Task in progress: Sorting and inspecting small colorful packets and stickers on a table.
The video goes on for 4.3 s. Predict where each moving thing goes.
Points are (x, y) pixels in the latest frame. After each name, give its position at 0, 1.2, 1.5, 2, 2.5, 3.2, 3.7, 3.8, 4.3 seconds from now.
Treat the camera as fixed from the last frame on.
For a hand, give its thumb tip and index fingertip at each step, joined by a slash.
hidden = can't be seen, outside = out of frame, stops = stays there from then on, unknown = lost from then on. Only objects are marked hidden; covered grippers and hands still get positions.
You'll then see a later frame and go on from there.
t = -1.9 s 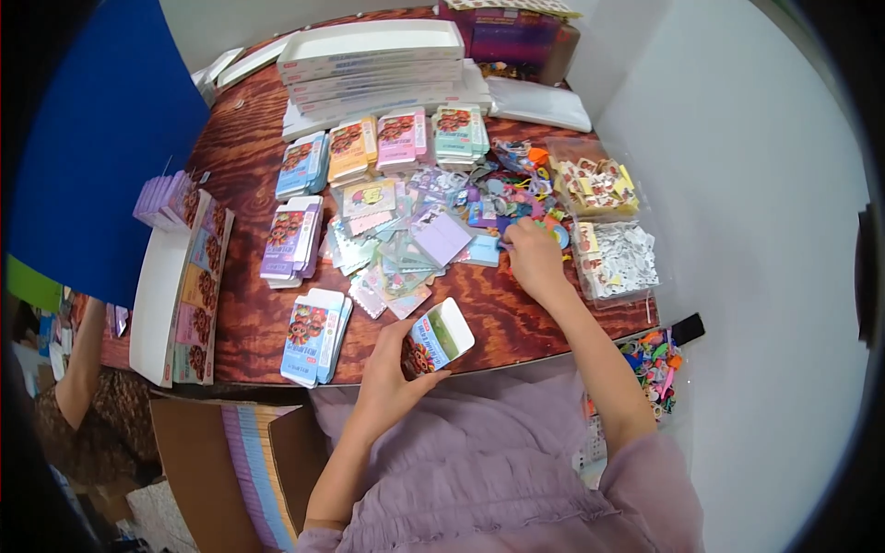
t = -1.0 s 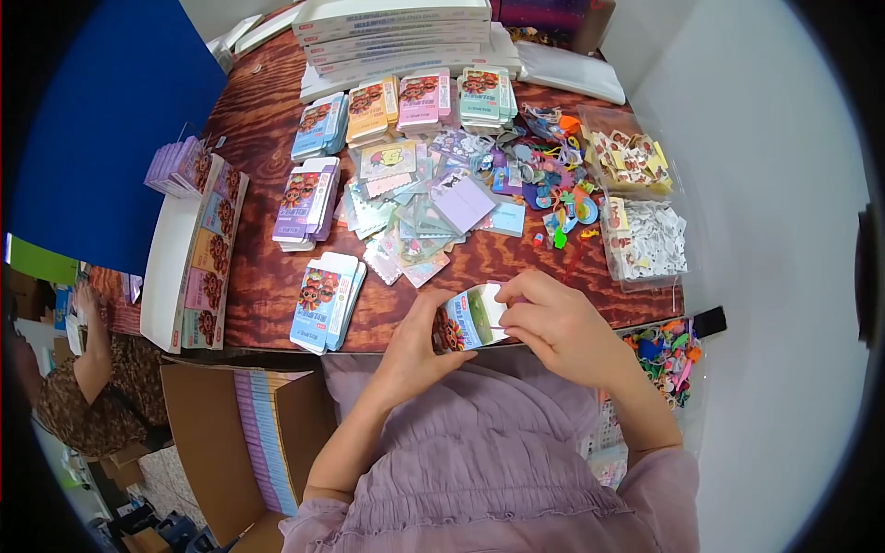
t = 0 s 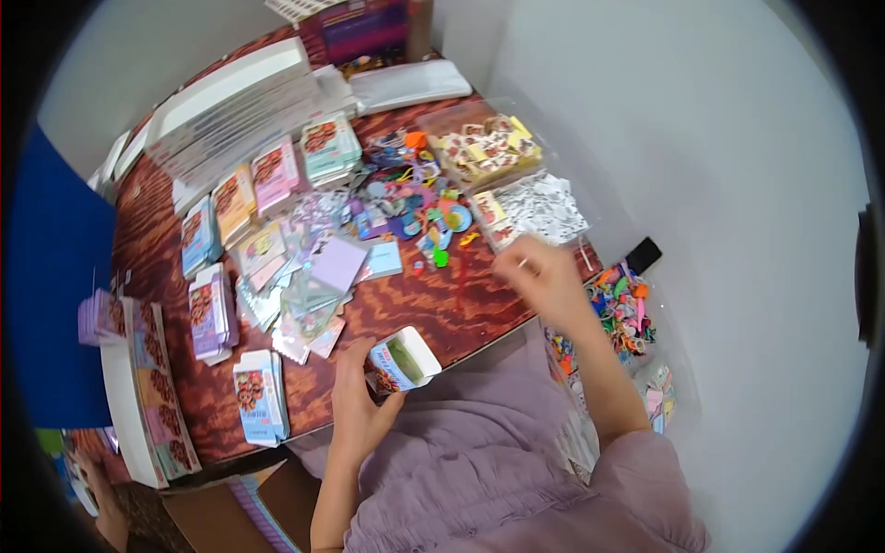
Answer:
light blue cartoon box: (398, 362) (413, 342) (427, 328) (385, 350) (361, 357) (399, 384) (401, 389) (401, 390) (396, 401)
small white stickers: hidden (548, 223) (486, 279) hidden hidden hidden hidden hidden hidden
left hand: (402, 387)/(375, 341) (412, 375)/(383, 325) (425, 362)/(393, 312) (402, 371)/(360, 330) (399, 367)/(343, 342) (403, 394)/(373, 350) (403, 399)/(369, 354) (403, 400)/(369, 354) (397, 404)/(378, 362)
right hand: (510, 263)/(508, 262) (546, 218)/(546, 217) (491, 278)/(486, 257) (409, 331)/(405, 320) (398, 353)/(390, 337) (425, 354)/(416, 347) (413, 364)/(406, 356) (408, 359)/(408, 354) (426, 378)/(407, 368)

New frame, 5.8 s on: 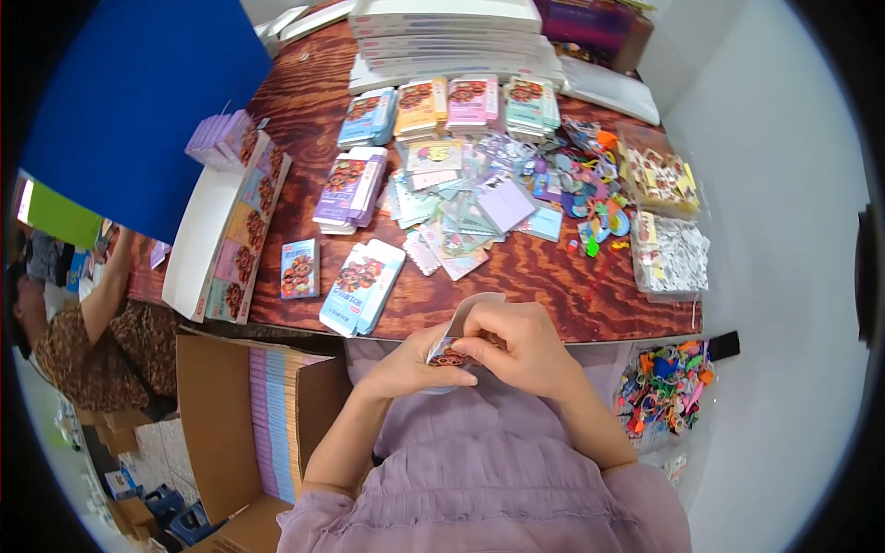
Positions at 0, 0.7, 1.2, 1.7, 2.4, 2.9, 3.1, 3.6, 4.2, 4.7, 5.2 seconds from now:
light blue cartoon box: (456, 346) (491, 342) (503, 340) (499, 354) (487, 358) (436, 296) (433, 296) (459, 290) (470, 307) (478, 307) (461, 303)
lavender cartoon card packet: (505, 202) (505, 202) (505, 202) (505, 202) (505, 202) (505, 202) (505, 200) (519, 258) hidden hidden hidden
left hand: (467, 387)/(480, 341) (480, 347)/(494, 330) (472, 348)/(482, 312) (478, 359)/(477, 305) (467, 340)/(480, 301) (469, 331)/(433, 278) (456, 333)/(421, 281) (458, 320)/(432, 272) (455, 331)/(448, 279) (470, 336)/(451, 284) (466, 334)/(445, 282)
right hand: (461, 344)/(478, 342) (512, 330)/(505, 312) (523, 323)/(518, 300) (516, 324)/(519, 319) (516, 328)/(511, 317) (492, 237)/(507, 215) (499, 236)/(506, 217) (551, 270)/(551, 269) (491, 311)/(494, 307) (525, 193)/(526, 187) (597, 198)/(595, 201)

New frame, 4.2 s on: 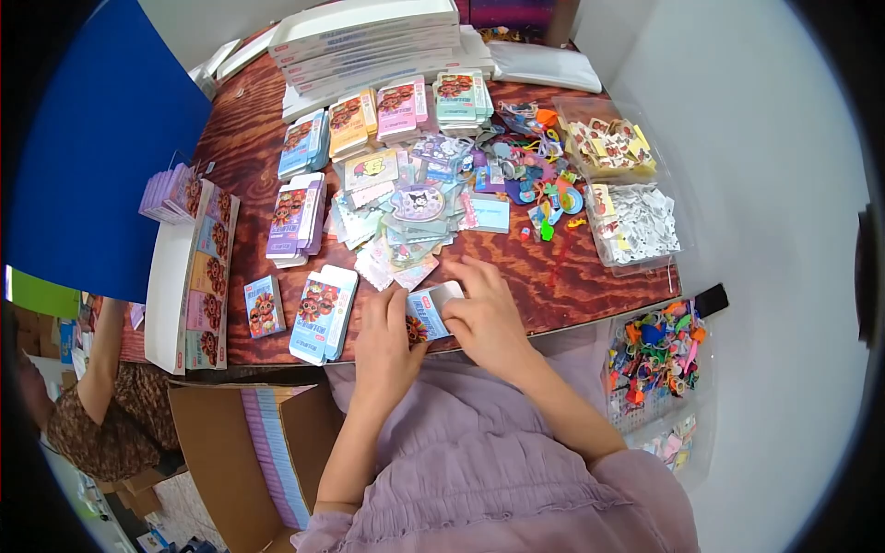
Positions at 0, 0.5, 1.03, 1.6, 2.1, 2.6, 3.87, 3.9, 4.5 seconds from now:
light blue cartoon box: (430, 315) (438, 315) (419, 314) (441, 309) (447, 314) (450, 315) (438, 319) (434, 319) (472, 316)
round blue plastic toy: hidden (534, 194) (534, 197) (525, 237) (468, 293) (463, 294) hidden hidden hidden
left hand: (422, 341)/(402, 291) (437, 344)/(407, 296) (432, 343)/(400, 295) (442, 340)/(412, 295) (454, 339)/(422, 294) (456, 343)/(423, 296) (453, 342)/(418, 292) (453, 341)/(418, 292) (483, 346)/(452, 296)
right hand: (452, 315)/(454, 311) (469, 189)/(468, 183) (542, 180)/(540, 183) (516, 250)/(520, 239) (461, 302)/(459, 285) (468, 291)/(461, 281) (456, 305)/(447, 278) (453, 310)/(443, 285) (644, 236)/(649, 234)

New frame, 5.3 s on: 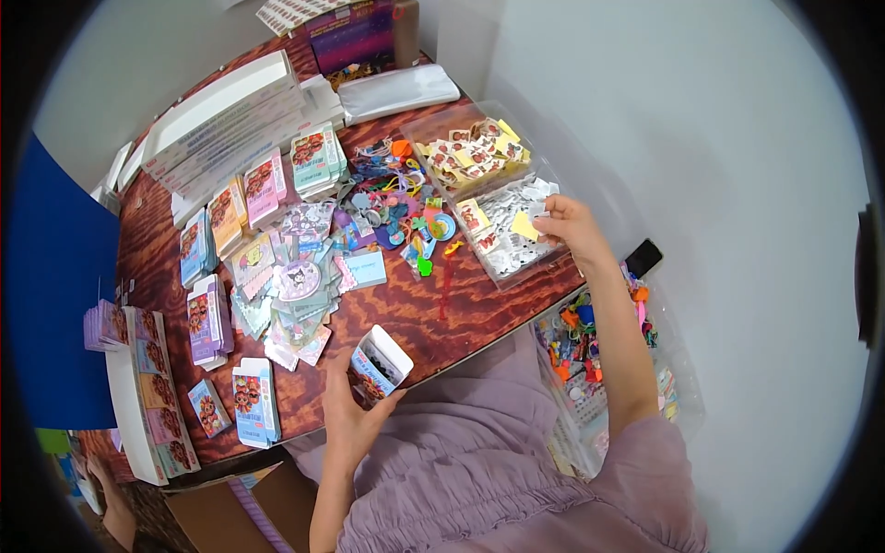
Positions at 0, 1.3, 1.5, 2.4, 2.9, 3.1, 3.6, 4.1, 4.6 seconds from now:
light blue cartoon box: (376, 366) (359, 376) (351, 378) (372, 399) (378, 398) (385, 398) (381, 411) (390, 412) (379, 413)
small yellow-backed sticker: (526, 225) (363, 365) (364, 364) hidden hidden hidden hidden hidden hidden
left hand: (397, 393)/(352, 351) (383, 396)/(336, 359) (379, 394)/(331, 359) (378, 407)/(353, 363) (383, 405)/(349, 363) (387, 407)/(351, 363) (386, 412)/(373, 368) (395, 416)/(375, 364) (394, 411)/(373, 368)
right hand: (532, 220)/(535, 217) (382, 368)/(374, 351) (381, 374)/(368, 352) (398, 367)/(387, 355) (394, 368)/(392, 361) (399, 363)/(399, 359) (413, 387)/(397, 377) (406, 379)/(402, 374) (402, 380)/(391, 373)

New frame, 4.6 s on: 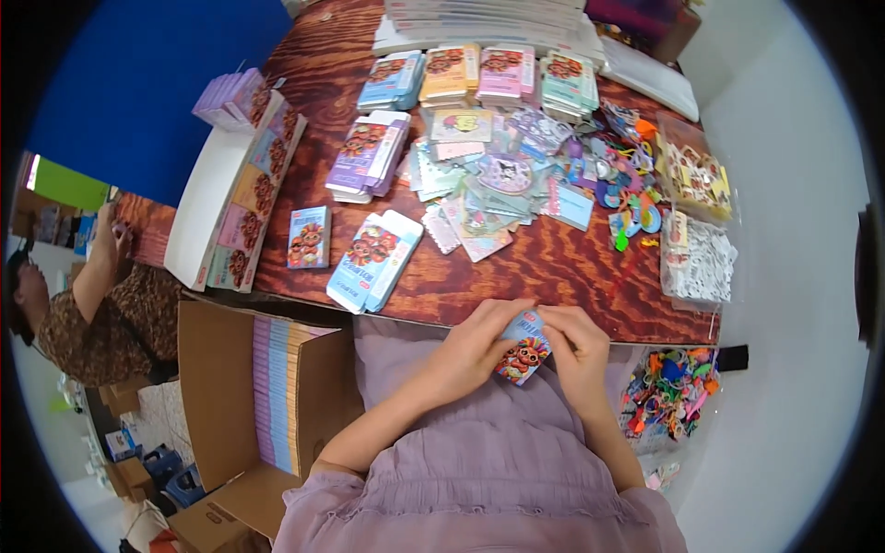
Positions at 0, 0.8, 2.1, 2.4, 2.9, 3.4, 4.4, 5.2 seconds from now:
light blue cartoon box: (523, 347) (300, 236) stops
light blue cartoon box: (369, 259) (364, 260) (501, 330) (493, 343) (502, 355) (493, 354) (450, 276) (526, 318)
round purple cartoon card: (505, 173) (505, 173) (505, 173) (505, 173) (505, 173) (505, 173) (515, 252) (552, 316)
left hand: (517, 350)/(528, 299) (358, 286)/(326, 247) (476, 334)/(476, 292) (474, 342)/(473, 296) (485, 357)/(479, 295) (465, 340)/(469, 288) (457, 303)/(435, 248) (524, 344)/(517, 284)
right hand: (545, 327)/(541, 314) (379, 267)/(376, 223) (525, 306)/(524, 286) (524, 319)/(519, 297) (527, 322)/(525, 318) (530, 324)/(529, 310) (532, 250)/(536, 248) (563, 295)/(579, 293)

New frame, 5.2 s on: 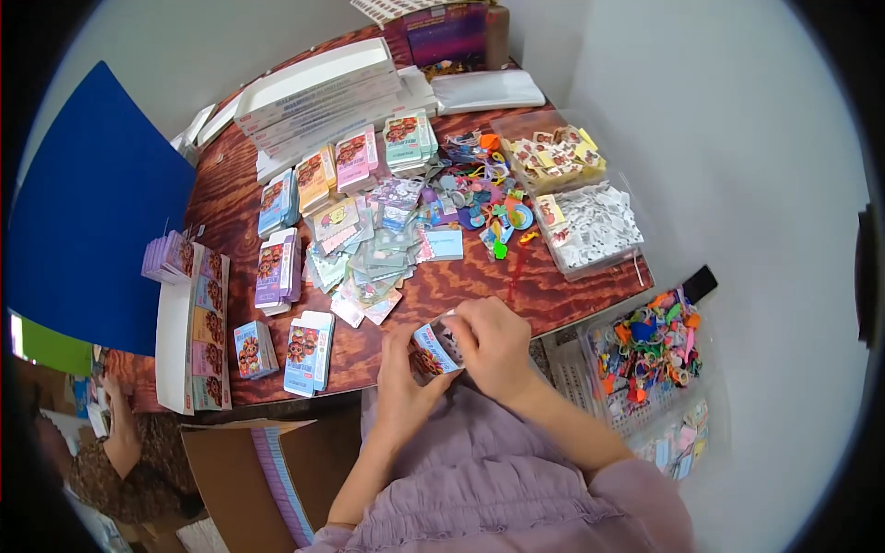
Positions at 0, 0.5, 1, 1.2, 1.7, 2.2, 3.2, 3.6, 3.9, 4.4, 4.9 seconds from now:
light blue cartoon box: (433, 351) (440, 339) (415, 372) (405, 372) (403, 357) (403, 357) (418, 344) (416, 340) (407, 345) (427, 340) (428, 342)
blue disc toy with green handle: (498, 239) (498, 239) (496, 247) (495, 250) (493, 244) (488, 250) (434, 327) hidden hidden hidden hidden
left hand: (451, 373)/(419, 326) (462, 364)/(418, 327) (434, 398)/(396, 355) (423, 399)/(386, 357) (416, 386)/(381, 345) (419, 385)/(384, 346) (429, 369)/(391, 328) (434, 366)/(395, 325) (428, 365)/(389, 328) (445, 367)/(407, 330) (445, 372)/(414, 334)
right hand: (450, 320)/(460, 312) (493, 287)/(491, 272) (489, 250)/(492, 242) (501, 249)/(500, 241) (520, 255)/(519, 244) (501, 263)/(509, 258) (443, 325)/(443, 306) (428, 330)/(428, 323) (434, 332)/(433, 326) (566, 236)/(580, 233) (605, 214)/(605, 221)

